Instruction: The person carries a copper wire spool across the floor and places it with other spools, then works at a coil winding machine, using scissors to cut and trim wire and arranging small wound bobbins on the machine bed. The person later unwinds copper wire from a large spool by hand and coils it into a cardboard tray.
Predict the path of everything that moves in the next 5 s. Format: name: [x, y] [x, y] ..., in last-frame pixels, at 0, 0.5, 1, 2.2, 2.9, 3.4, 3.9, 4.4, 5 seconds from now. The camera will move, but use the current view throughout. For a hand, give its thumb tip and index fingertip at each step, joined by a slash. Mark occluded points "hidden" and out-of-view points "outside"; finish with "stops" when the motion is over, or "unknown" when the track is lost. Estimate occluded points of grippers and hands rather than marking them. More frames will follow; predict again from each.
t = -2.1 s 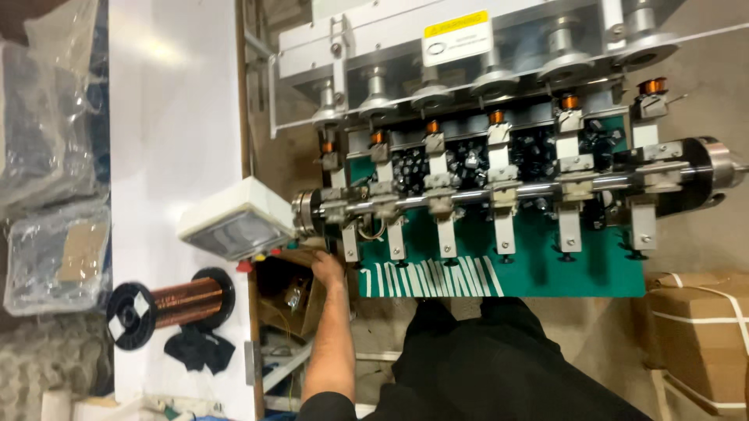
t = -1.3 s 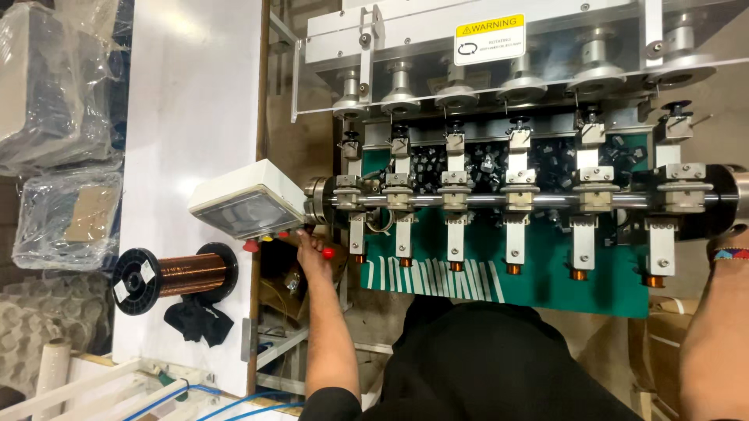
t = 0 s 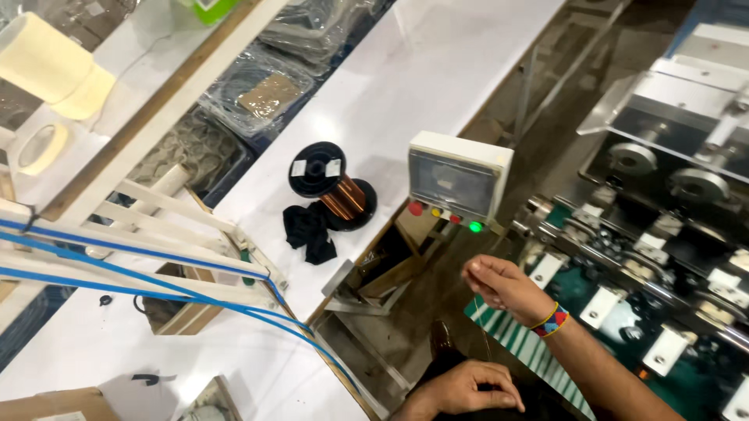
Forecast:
thin copper wire scrap: [467, 276] [445, 295] [481, 284] [501, 332] [35, 48] hidden hidden hidden hidden
left hand: [499, 380]/[505, 390] [408, 269]/[425, 288] [455, 324]/[454, 345] [499, 355]/[505, 338] [72, 67]/[75, 37] outside [483, 379]/[484, 366] outside/[512, 400] outside
right hand: [475, 263]/[466, 276] [458, 293]/[456, 309] [489, 286]/[478, 298] [518, 308]/[515, 323] [508, 301]/[504, 296] outside outside outside outside

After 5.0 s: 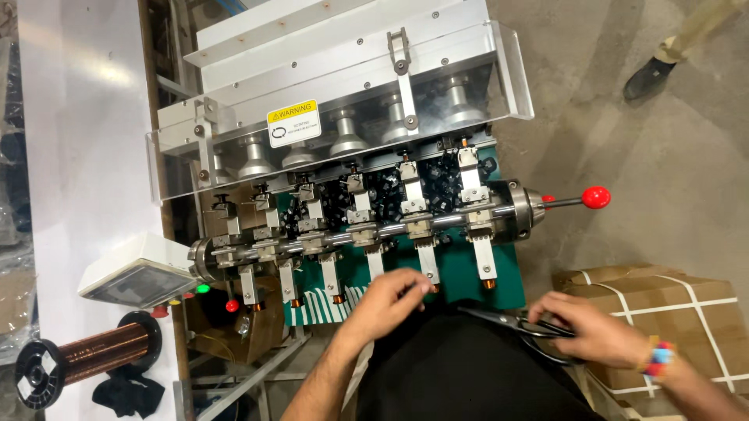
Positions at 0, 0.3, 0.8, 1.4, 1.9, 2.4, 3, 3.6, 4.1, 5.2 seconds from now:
black-handled scissors: [527, 326] [597, 184] [520, 198] [610, 251] [461, 208] [505, 251] [386, 215] [451, 258] [345, 223] [302, 230]
left hand: [422, 285]/[427, 288] [454, 174]/[449, 174] [456, 173]/[449, 173] [498, 178]/[490, 173] [409, 192]/[400, 197] [434, 186]/[429, 183] [354, 197]/[351, 198] [384, 193]/[379, 194] [315, 207]/[312, 212] [275, 211]/[272, 215]
right hand: [560, 346]/[535, 320] [609, 221]/[610, 162] [539, 204]/[533, 184] [628, 266]/[605, 226] [464, 229]/[460, 186] [521, 268]/[508, 230] [398, 235]/[398, 197] [466, 274]/[456, 238] [359, 237]/[358, 205] [314, 245]/[314, 213]

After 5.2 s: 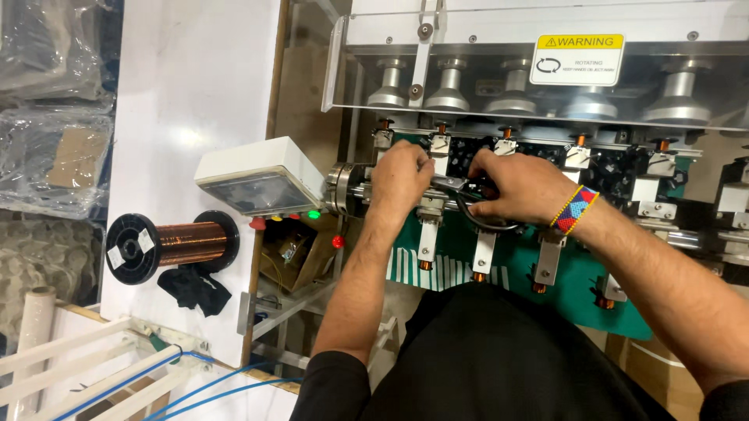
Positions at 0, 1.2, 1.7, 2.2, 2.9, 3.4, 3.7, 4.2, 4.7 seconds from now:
black-handled scissors: [463, 191] [411, 185] [515, 340] [527, 342] [627, 210] [641, 197] stops
left hand: [431, 159]/[422, 162] [379, 146]/[373, 149] [383, 150]/[381, 151] [390, 147]/[386, 147] [304, 227]/[311, 217] [298, 219]/[304, 216] [299, 221]/[306, 221] [302, 219]/[303, 219] [347, 225]/[345, 222]
right hand: [474, 212]/[479, 175] [419, 204]/[428, 172] [521, 351]/[521, 334] [534, 355]/[538, 342] [592, 225]/[613, 209] [597, 210]/[618, 194] unknown

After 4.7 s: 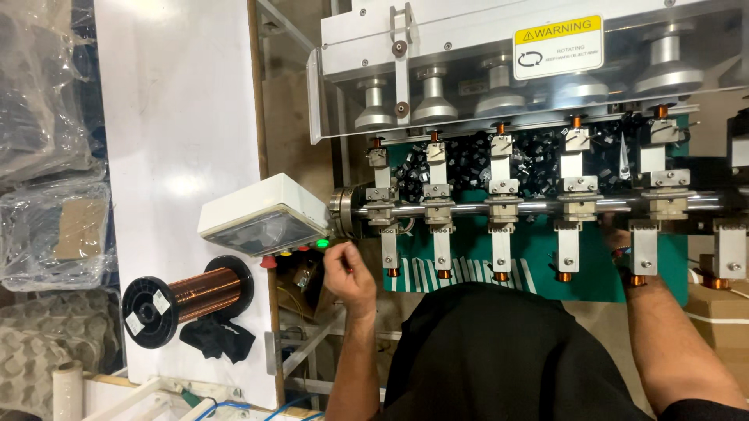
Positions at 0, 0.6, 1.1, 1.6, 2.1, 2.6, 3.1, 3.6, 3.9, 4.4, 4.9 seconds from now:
left hand: [350, 246]/[347, 244] [476, 215]/[466, 207] [468, 163]/[472, 138] [445, 140]/[447, 130] [420, 157]/[422, 155] [427, 146]/[430, 144] [457, 159]/[464, 153] [329, 241]/[330, 241] [331, 248]/[328, 241] [325, 245]/[318, 241] [708, 271]/outside
right hand: [594, 187]/[609, 171] [601, 198]/[614, 182] [604, 201]/[616, 186] [602, 204]/[611, 191] [606, 204]/[611, 194] [608, 199]/[609, 193] [608, 195]/[611, 183] [610, 209]/[617, 192] [579, 271]/[589, 254] [571, 289]/[570, 275] [634, 304]/[632, 295]

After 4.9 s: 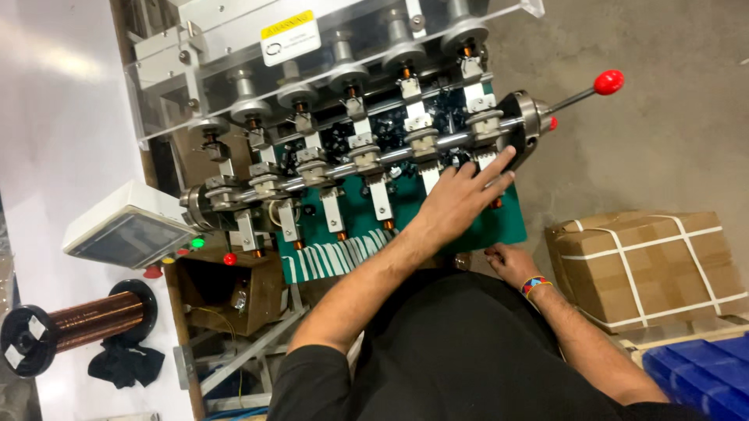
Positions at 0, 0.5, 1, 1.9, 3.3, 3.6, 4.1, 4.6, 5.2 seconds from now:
small copper-wound bobbin: [496, 202] [496, 202] [481, 219] [334, 275] [353, 278] [360, 274] [340, 286] [355, 273] [403, 274]
white tape strip: [400, 242] [400, 242] [400, 242] [400, 242] [385, 297] [386, 297] [365, 290] [367, 276] hidden
left hand: [468, 201]/[495, 182] [457, 215]/[457, 225] [460, 252]/[458, 234] [354, 279]/[364, 261] [371, 285]/[357, 258] [369, 284]/[367, 264] [345, 286]/[357, 275] [357, 295]/[360, 258] [416, 280]/[407, 253]
right hand: [483, 253]/[483, 247] [498, 226]/[495, 213] [490, 212]/[483, 230] [375, 287]/[377, 293] [378, 285]/[372, 276] [380, 277]/[379, 261] [366, 299]/[368, 295] [375, 278]/[376, 269] [415, 284]/[411, 274]

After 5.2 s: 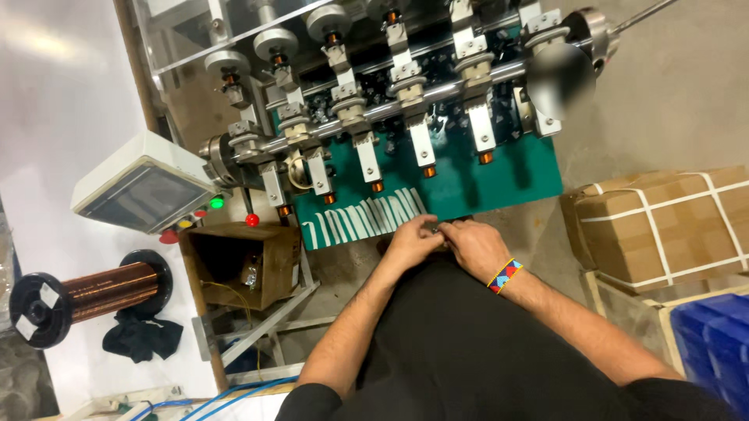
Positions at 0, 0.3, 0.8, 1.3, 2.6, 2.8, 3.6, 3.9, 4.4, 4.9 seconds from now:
small copper-wound bobbin: [435, 227] [482, 201] [471, 182] stops
small copper-wound bobbin: [486, 157] [486, 157] [486, 157] [441, 225] [383, 226] [383, 247] [371, 229] [378, 247] [385, 240] [435, 220]
white tape strip: [419, 202] [419, 202] [419, 202] [419, 202] [419, 202] [419, 202] [402, 233] [403, 244] [402, 235] hidden
left hand: [449, 233]/[437, 207] [466, 179]/[486, 150] [448, 181]/[452, 185] [439, 233]/[443, 211] [396, 237]/[388, 219] [394, 252]/[385, 235] [394, 239]/[393, 219] [385, 243]/[397, 233] [394, 242]/[403, 224] [447, 227]/[436, 203]
right hand: [447, 238]/[442, 228] [478, 199]/[480, 197] [493, 167]/[477, 161] [456, 212]/[456, 236] [415, 216]/[415, 202] [404, 191]/[402, 184] [409, 250]/[409, 248] [411, 249]/[409, 245] [415, 223]/[414, 217] [450, 232]/[445, 215]

